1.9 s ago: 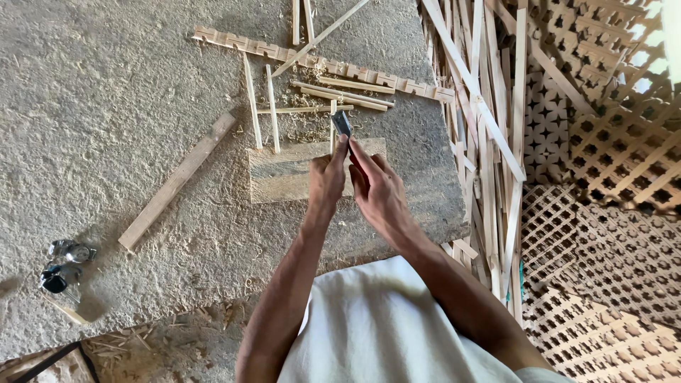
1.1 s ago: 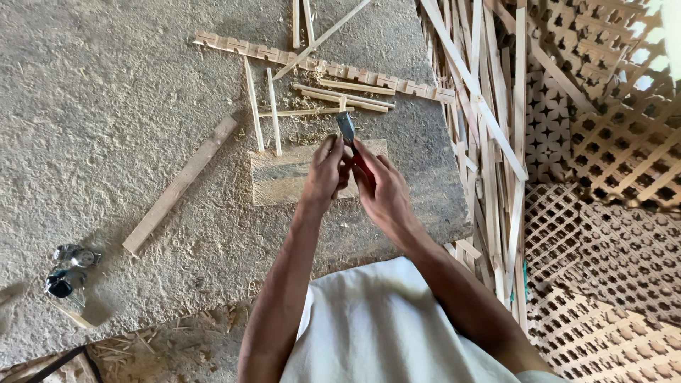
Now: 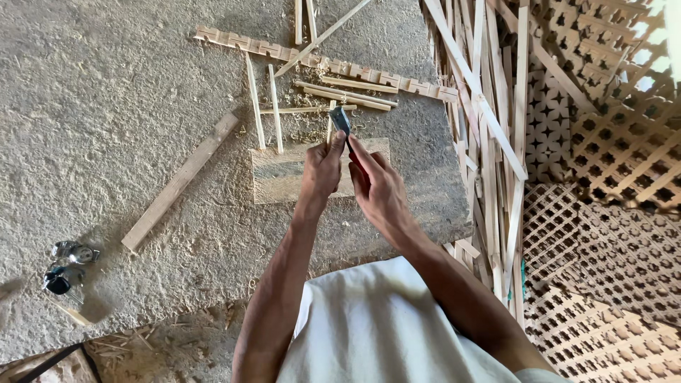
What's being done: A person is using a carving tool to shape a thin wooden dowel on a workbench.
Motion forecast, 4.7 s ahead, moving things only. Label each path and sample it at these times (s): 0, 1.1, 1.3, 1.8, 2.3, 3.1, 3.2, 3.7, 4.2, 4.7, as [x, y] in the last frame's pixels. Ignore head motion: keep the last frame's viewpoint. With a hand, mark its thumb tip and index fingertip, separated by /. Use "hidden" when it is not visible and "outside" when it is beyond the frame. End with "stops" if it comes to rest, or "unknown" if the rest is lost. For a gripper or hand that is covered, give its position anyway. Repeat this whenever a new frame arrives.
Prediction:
red-handled chisel: [349, 143] [364, 162] [368, 165] [374, 171] [373, 166] [372, 166] [372, 166] [373, 166] [378, 173] [373, 167]
thin wooden dowel: [329, 143] [320, 146] [328, 146] [352, 153] [356, 158] [353, 158] [352, 157] [354, 157] [354, 154] [350, 161]
left hand: [341, 134]/[340, 168] [314, 130]/[334, 143] [323, 132]/[345, 135] [324, 132]/[316, 125] [318, 127]/[323, 136] [310, 126]/[318, 134] [309, 126]/[315, 136] [317, 127]/[321, 132] [319, 131]/[321, 129] [319, 134]/[323, 129]
right hand: [353, 169]/[352, 139] [372, 179]/[370, 160] [363, 176]/[366, 151] [359, 171]/[355, 162] [362, 172]/[357, 167] [363, 168]/[354, 165] [363, 168]/[353, 165] [361, 172]/[356, 167] [362, 176]/[357, 164] [354, 178]/[348, 167]

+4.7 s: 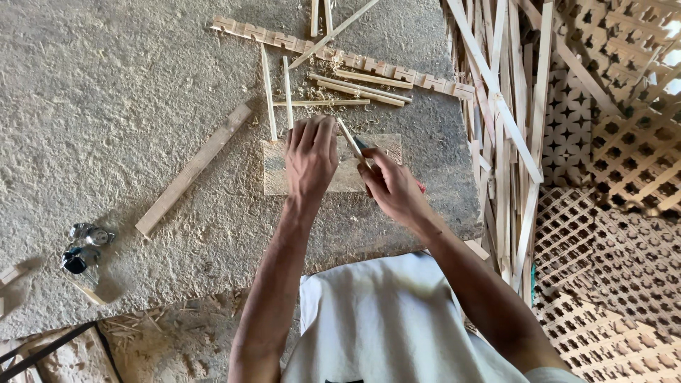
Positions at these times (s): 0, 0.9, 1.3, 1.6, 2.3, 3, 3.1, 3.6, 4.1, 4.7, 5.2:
red-handled chisel: [383, 163] [376, 165] [377, 163] [379, 164] [381, 162] [381, 163] [383, 162] [380, 163] [371, 175] [360, 158] [356, 153]
thin wooden dowel: [361, 156] [359, 157] [360, 158] [361, 159] [360, 160] [365, 164] [358, 167] [339, 182] [335, 172] [336, 132] [334, 133]
left hand: [330, 128]/[335, 123] [329, 131]/[333, 134] [330, 131]/[333, 129] [334, 133]/[337, 129] [304, 117]/[304, 121] [345, 172]/[353, 175] [349, 184]/[355, 184] [336, 188]/[336, 182] [334, 173]/[344, 170] [343, 141]/[352, 149] [342, 140]/[346, 153]
right hand: [364, 173]/[358, 162] [357, 166]/[357, 155] [362, 165]/[358, 156] [365, 166]/[361, 157] [368, 162]/[356, 156] [367, 169]/[357, 157] [361, 178]/[355, 170] [391, 188]/[392, 159] [380, 206]/[381, 185] [364, 183]/[362, 151] [358, 179]/[359, 148]

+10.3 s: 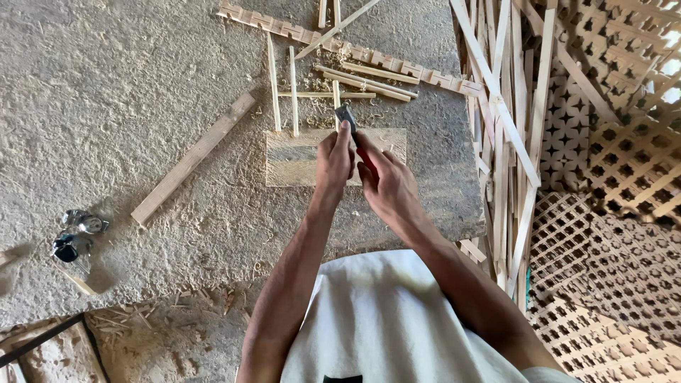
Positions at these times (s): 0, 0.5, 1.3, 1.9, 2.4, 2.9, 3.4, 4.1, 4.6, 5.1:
left hand: [345, 123]/[353, 147] [341, 130]/[345, 145] [346, 135]/[346, 149] [347, 129]/[350, 141] [346, 126]/[348, 143] [351, 128]/[353, 142] [347, 130]/[351, 149] [348, 129]/[347, 153] [350, 127]/[355, 163] [340, 126]/[350, 141]

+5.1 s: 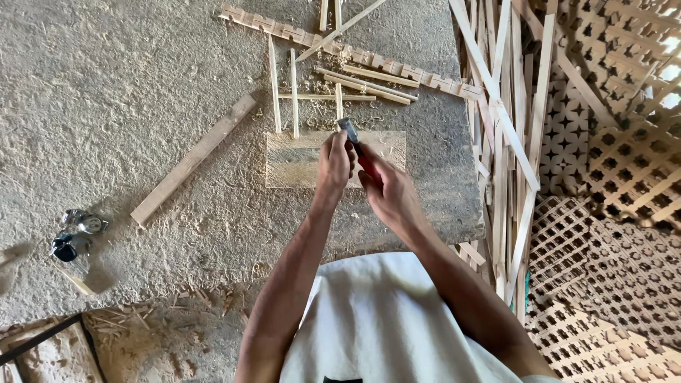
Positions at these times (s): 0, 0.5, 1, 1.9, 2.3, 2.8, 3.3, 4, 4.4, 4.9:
red-handled chisel: [359, 152] [360, 150] [358, 148] [362, 139] [364, 155] [387, 176] [387, 179] [390, 181] [379, 164] [368, 150]
thin wooden dowel: [340, 130] [338, 129] [339, 133] [342, 129] [335, 130] [332, 133] [341, 132] [346, 142] [345, 135] [344, 119]
left hand: [342, 129]/[351, 144] [344, 132]/[353, 152] [344, 130]/[351, 157] [349, 125]/[349, 162] [334, 131]/[353, 147] [331, 141]/[335, 136] [336, 148]/[348, 137] [347, 147]/[343, 138] [348, 140]/[347, 128] [347, 123]/[357, 134]
right hand: [360, 177]/[361, 146] [359, 172]/[359, 140] [361, 169]/[360, 140] [365, 164]/[365, 133] [367, 179]/[366, 150] [388, 201]/[386, 172] [386, 204]/[389, 174] [394, 214]/[393, 177] [381, 195]/[381, 159] [370, 170]/[371, 143]

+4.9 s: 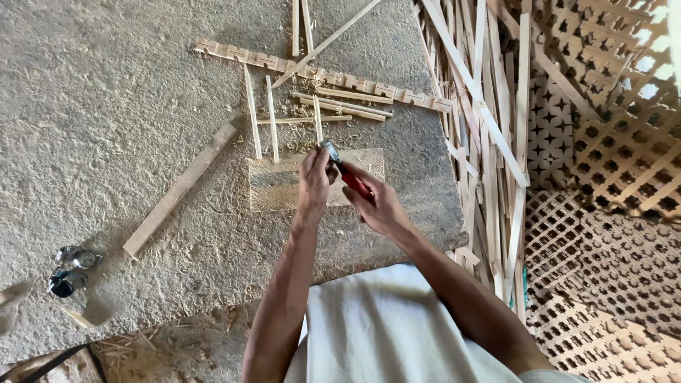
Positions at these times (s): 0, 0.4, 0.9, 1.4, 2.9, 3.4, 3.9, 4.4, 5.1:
red-handled chisel: [344, 172] [340, 165] [338, 161] [339, 159] [333, 165] [332, 164] [336, 167] stops
left hand: [322, 148]/[333, 156] [322, 145]/[329, 157] [323, 143]/[328, 162] [324, 140]/[325, 170] [323, 146]/[328, 165] [320, 146]/[335, 163] [316, 148]/[330, 172] [317, 152]/[329, 179] [322, 156]/[329, 172]
right hand: [347, 192]/[346, 165] [346, 187]/[342, 162] [343, 185]/[337, 159] [345, 181]/[341, 154] [337, 185]/[333, 160] [339, 188]/[335, 163] [343, 192]/[338, 165] [341, 190]/[335, 162] [342, 193]/[336, 169]

